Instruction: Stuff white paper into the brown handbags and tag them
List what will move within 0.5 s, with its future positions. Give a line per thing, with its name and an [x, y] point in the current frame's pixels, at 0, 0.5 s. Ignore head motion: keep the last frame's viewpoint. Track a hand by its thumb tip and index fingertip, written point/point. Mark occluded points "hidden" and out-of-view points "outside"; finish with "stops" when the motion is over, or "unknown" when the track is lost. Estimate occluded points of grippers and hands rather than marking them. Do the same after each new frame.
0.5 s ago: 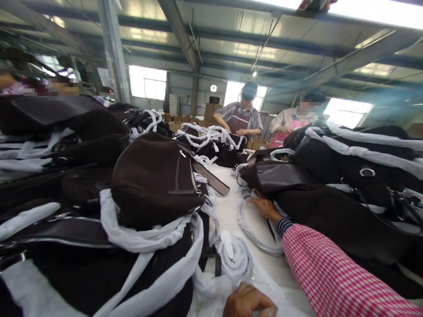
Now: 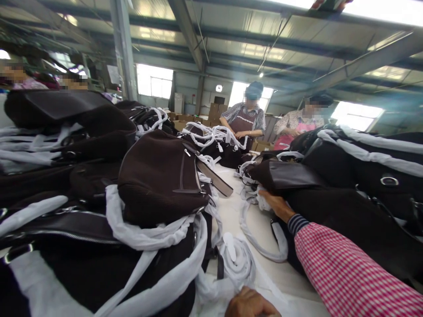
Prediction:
right hand: [257, 194]/[259, 193] [263, 215]/[257, 213]

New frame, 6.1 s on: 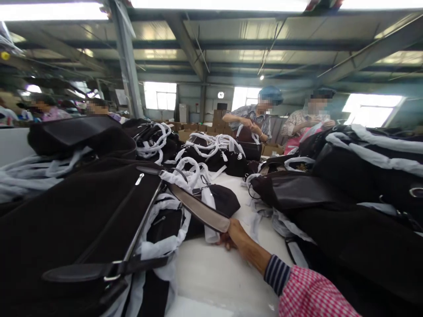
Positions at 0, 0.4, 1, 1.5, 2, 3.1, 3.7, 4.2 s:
right hand: [219, 225]/[220, 227] outside unknown

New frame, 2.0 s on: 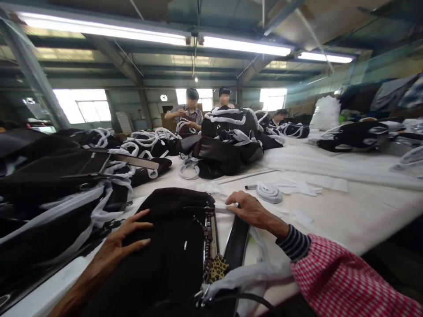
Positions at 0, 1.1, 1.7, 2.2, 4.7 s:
left hand: [149, 238]/[151, 227] [187, 280]/[193, 261] [181, 255]/[179, 248] [144, 290]/[178, 271] [193, 283]/[203, 275]
right hand: [229, 207]/[227, 207] [231, 216]/[233, 216] [230, 215]/[232, 216] [231, 215]/[232, 217] [234, 216]/[229, 214]

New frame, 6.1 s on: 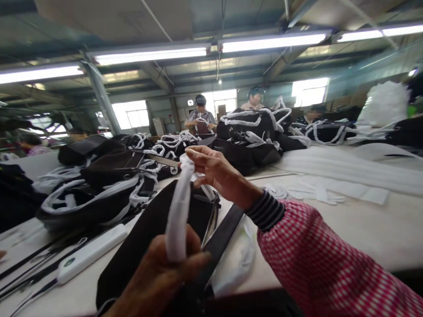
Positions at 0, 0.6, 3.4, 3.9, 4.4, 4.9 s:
dark handbag with leopard charm and beige lining: [162, 247] [168, 248] [192, 223] [188, 219] [190, 217] [190, 222]
left hand: [202, 252]/[191, 260] [145, 223]/[149, 216] unknown
right hand: [186, 152]/[185, 153] [218, 237]/[210, 236] [228, 227]/[229, 233] [218, 212]/[218, 212] [216, 209]/[215, 208] [218, 208]/[218, 207]

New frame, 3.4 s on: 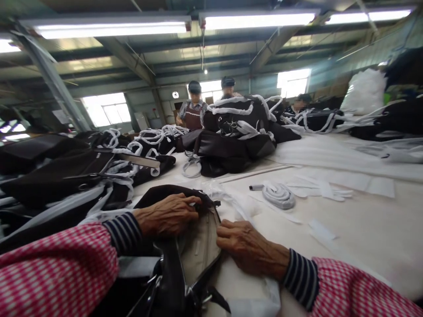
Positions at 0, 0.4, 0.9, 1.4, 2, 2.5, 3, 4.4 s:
dark handbag with leopard charm and beige lining: [175, 247] [170, 238] [174, 233] [175, 239] [173, 242] [167, 232] [171, 218] [163, 235]
small light green tag: hidden hidden hidden hidden hidden [251, 253] [251, 253] [211, 217]
right hand: [224, 245]/[226, 253] [210, 224]/[210, 222] [207, 218]/[207, 216] [210, 216]/[210, 214] [213, 212]/[209, 213] [212, 244]/[214, 245] [210, 242]/[212, 241] [216, 218]/[216, 223]

